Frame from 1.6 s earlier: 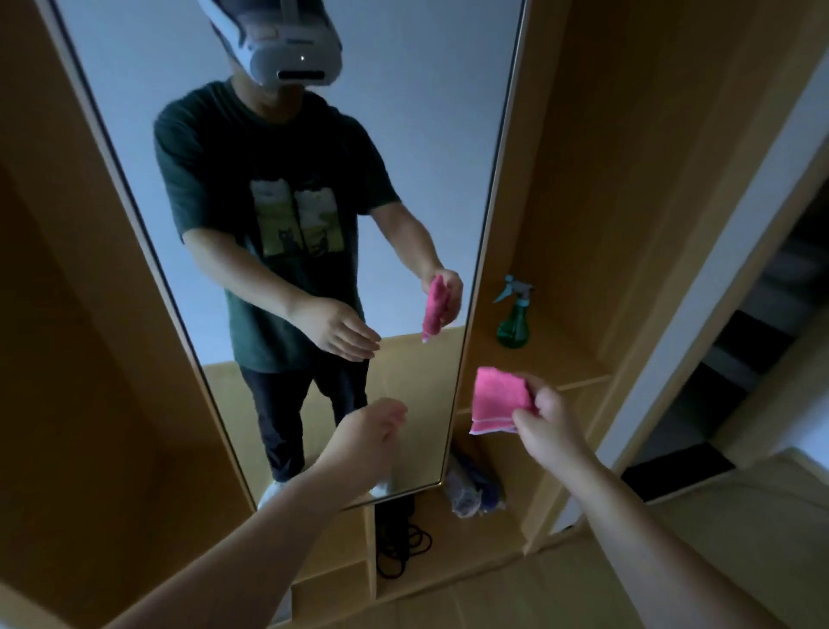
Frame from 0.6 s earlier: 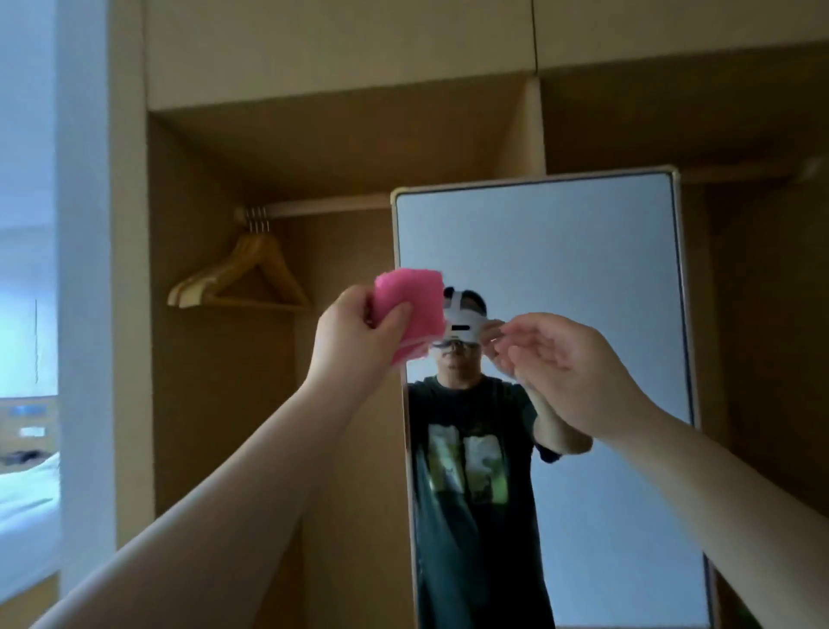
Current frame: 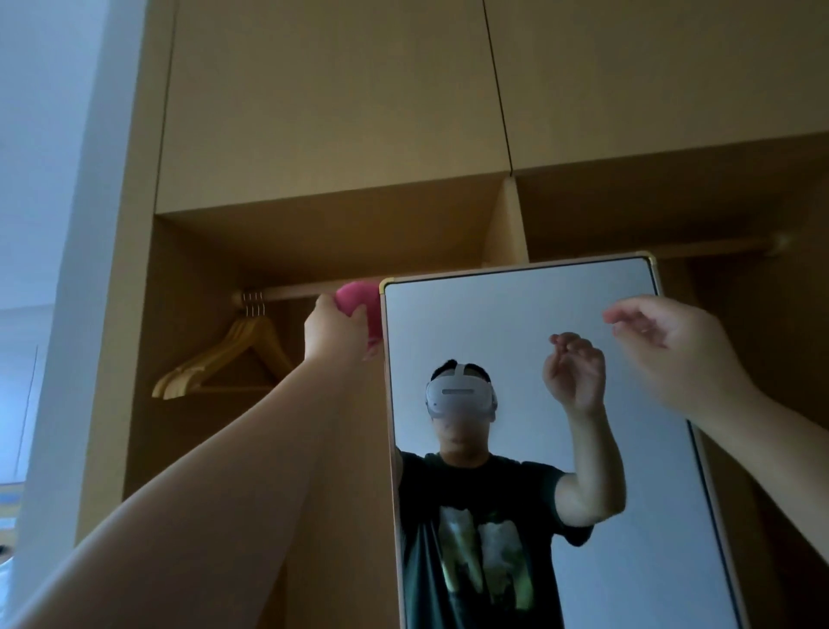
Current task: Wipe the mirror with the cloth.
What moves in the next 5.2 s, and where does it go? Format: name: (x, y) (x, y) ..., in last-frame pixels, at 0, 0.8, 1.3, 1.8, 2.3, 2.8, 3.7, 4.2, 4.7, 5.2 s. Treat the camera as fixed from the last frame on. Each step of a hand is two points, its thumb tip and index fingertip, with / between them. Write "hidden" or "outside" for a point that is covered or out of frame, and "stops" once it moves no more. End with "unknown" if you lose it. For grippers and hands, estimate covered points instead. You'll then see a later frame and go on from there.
pink cloth: (360, 309) (375, 312) (380, 345) (380, 370) (384, 397) (386, 430) (389, 500) (391, 540) (395, 594) outside
full-length framed mirror: (551, 454) (544, 466) (544, 478) (542, 495) (544, 511) (542, 518) (542, 535) (543, 539) (548, 565) (554, 578)
left hand: (354, 304)/(340, 300) (377, 316)/(366, 313) (383, 348)/(378, 344) (383, 373)/(378, 369) (391, 405)/(385, 381) (391, 440)/(387, 411) (388, 511)/(398, 512) (394, 550)/(388, 527) (398, 607)/(384, 566) outside/(387, 613)
right hand: (617, 322)/(601, 311) (657, 385)/(678, 353) (661, 408)/(666, 414) (664, 441)/(668, 441) (672, 475)/(678, 469) (674, 496)/(679, 496) (693, 565)/(686, 572) (697, 600)/(703, 602) outside outside

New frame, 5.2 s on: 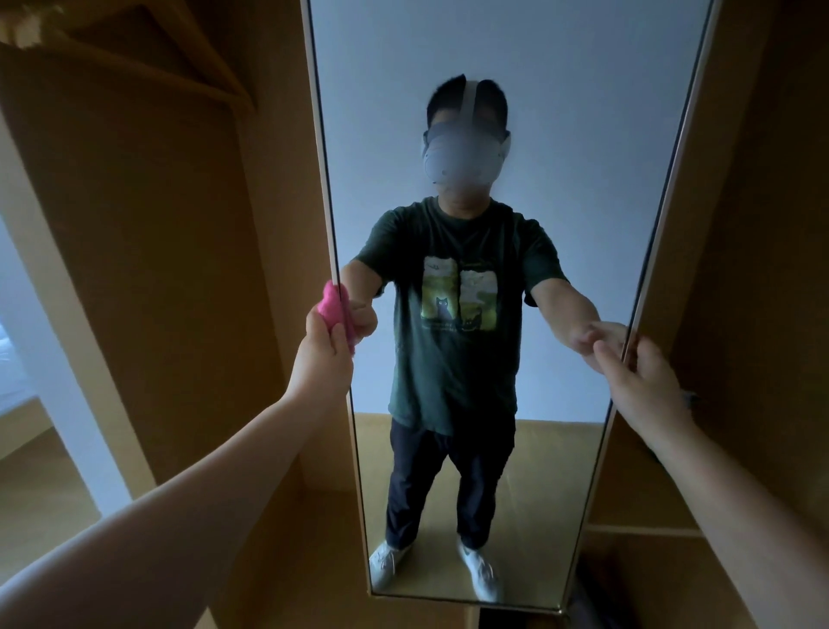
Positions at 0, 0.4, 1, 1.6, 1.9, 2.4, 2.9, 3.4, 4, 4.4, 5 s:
pink cloth: (334, 310) (336, 343) (340, 381) (344, 416) (345, 434) (348, 459) (349, 483) (353, 501) (358, 529) (360, 550) (362, 575)
full-length framed mirror: (490, 285) (485, 297) (482, 315) (480, 340) (480, 349) (479, 364) (475, 384) (474, 405) (469, 429) (465, 440) (457, 444)
left hand: (334, 320)/(327, 291) (339, 363)/(329, 323) (343, 408)/(333, 367) (348, 441)/(335, 396) (350, 459)/(338, 414) (348, 487)/(340, 449) (350, 509)/(340, 471) (352, 533)/(345, 496) (356, 557)/(351, 520) (361, 576)/(356, 541) (359, 607)/(357, 578)
right hand: (595, 343)/(598, 339) (588, 380)/(595, 362) (584, 418)/(602, 398) (586, 476)/(604, 438) (585, 491)/(607, 456) (587, 526)/(600, 489) (586, 555)/(591, 515) (588, 570)/(588, 527) (585, 588)/(583, 556) (587, 608)/(585, 576) outside/(590, 585)

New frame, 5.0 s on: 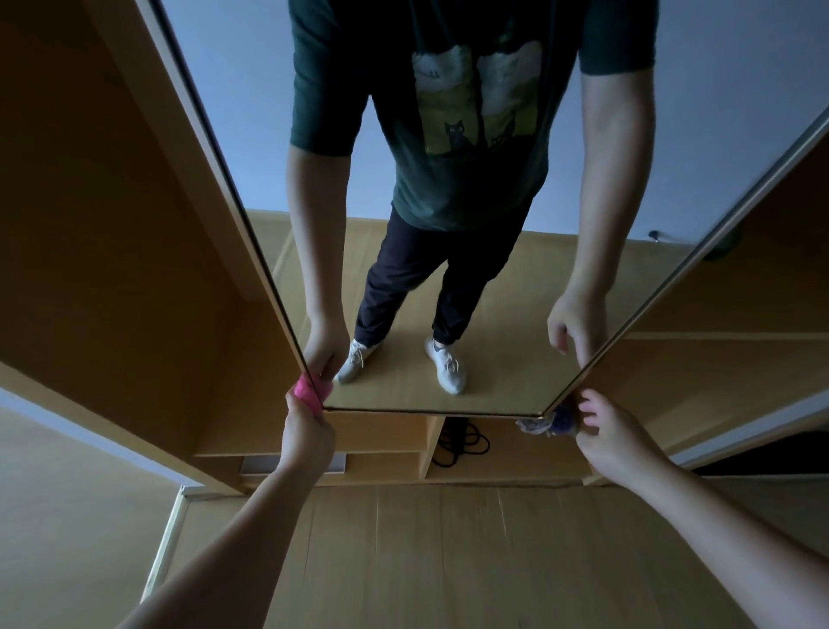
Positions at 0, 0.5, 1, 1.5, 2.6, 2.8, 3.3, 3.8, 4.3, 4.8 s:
pink cloth: (310, 392) (277, 381) (114, 294) outside hidden hidden hidden hidden hidden outside
full-length framed mirror: (466, 195) hidden hidden hidden outside outside hidden hidden hidden hidden
left hand: (309, 423)/(304, 395) (279, 407)/(265, 377) (125, 334)/(98, 257) outside unknown
right hand: (579, 431)/(580, 388) (564, 431)/(548, 403) (371, 348)/(338, 309) outside outside unknown

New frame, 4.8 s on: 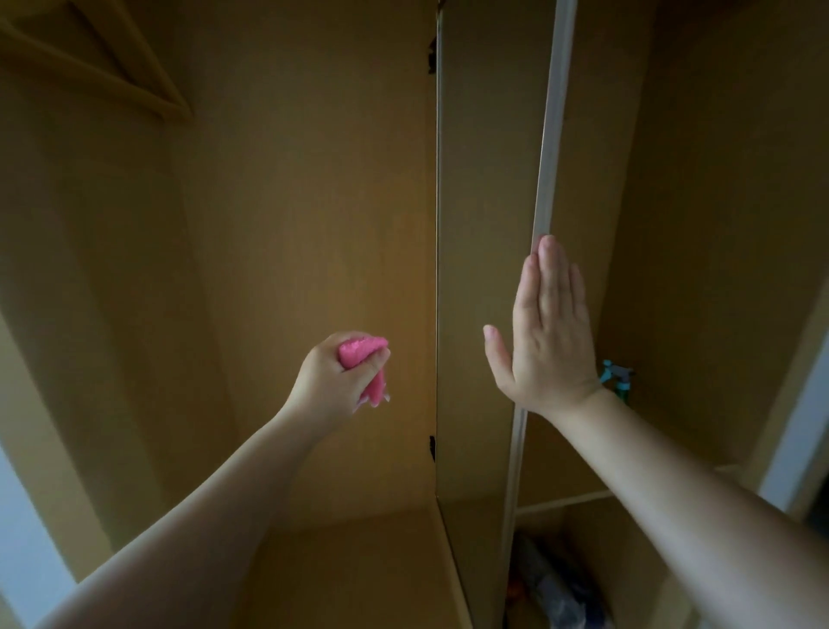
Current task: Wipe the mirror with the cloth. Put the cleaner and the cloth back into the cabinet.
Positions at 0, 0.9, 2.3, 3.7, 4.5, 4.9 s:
pink cloth: (365, 362) (363, 352) (605, 416) (583, 383) (626, 427) (575, 560)
full-length framed mirror: (490, 298) (462, 288) (456, 400) stops
green spray bottle: (618, 381) (618, 381) (618, 381) (629, 392) (652, 439) (603, 556)
left hand: (385, 350)/(381, 346) (379, 340)/(376, 340) (628, 411)/(621, 398) (596, 377)/(587, 376) (635, 424)/(627, 409) (588, 544)/(579, 527)
right hand: (488, 318)/(529, 248) (454, 295)/(485, 234) (706, 393)/(700, 363) (617, 375)/(615, 379) (647, 407)/(646, 406) (596, 517)/(589, 514)

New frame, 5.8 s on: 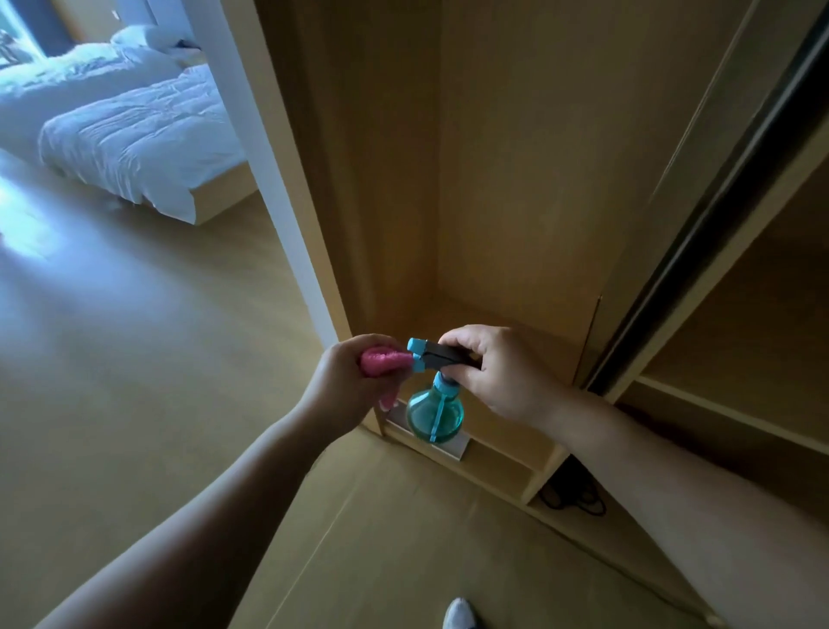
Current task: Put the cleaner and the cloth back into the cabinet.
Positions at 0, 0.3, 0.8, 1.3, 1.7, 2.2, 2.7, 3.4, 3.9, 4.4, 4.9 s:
pink cloth: (385, 367) (378, 330) (361, 341) (395, 417) (419, 453) (431, 455) (433, 448) (429, 448) (427, 452) stops
green spray bottle: (435, 396) (424, 365) (400, 378) (421, 445) (439, 474) (447, 472) (470, 463) (494, 456) stops
left hand: (413, 373)/(408, 352) (404, 337)/(402, 320) (386, 358)/(384, 343) (410, 429)/(412, 417) (430, 463)/(431, 456) (440, 461)/(441, 457) (442, 453)/(442, 443) (435, 452)/(436, 442) (435, 455)/(436, 444) (427, 454)/(431, 436) (421, 448)/(425, 431)
right hand: (446, 370)/(433, 361) (434, 340)/(421, 329) (407, 364)/(402, 354) (427, 436)/(422, 428) (445, 467)/(442, 463) (453, 467)/(451, 464) (476, 452)/(475, 449) (503, 447)/(506, 438) (481, 454)/(484, 439) (424, 457)/(428, 438) (434, 449)/(435, 441)

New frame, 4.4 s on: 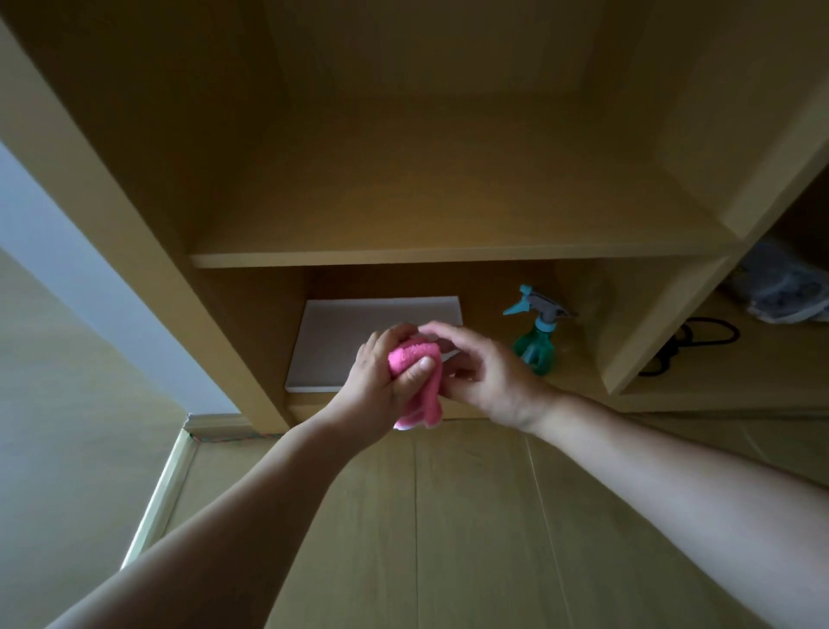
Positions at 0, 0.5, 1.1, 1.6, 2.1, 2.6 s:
pink cloth: (416, 381) (425, 376) (400, 384) (382, 345) stops
left hand: (441, 359)/(416, 330) (407, 373)/(396, 328) (377, 362)/(388, 359) (338, 328)/(354, 315) (356, 365)/(357, 345) (358, 382)/(352, 362)
right hand: (428, 380)/(416, 332) (442, 350)/(432, 336) (420, 372)/(418, 364) (418, 324)/(407, 325) (405, 364)/(396, 337) (416, 370)/(416, 352)

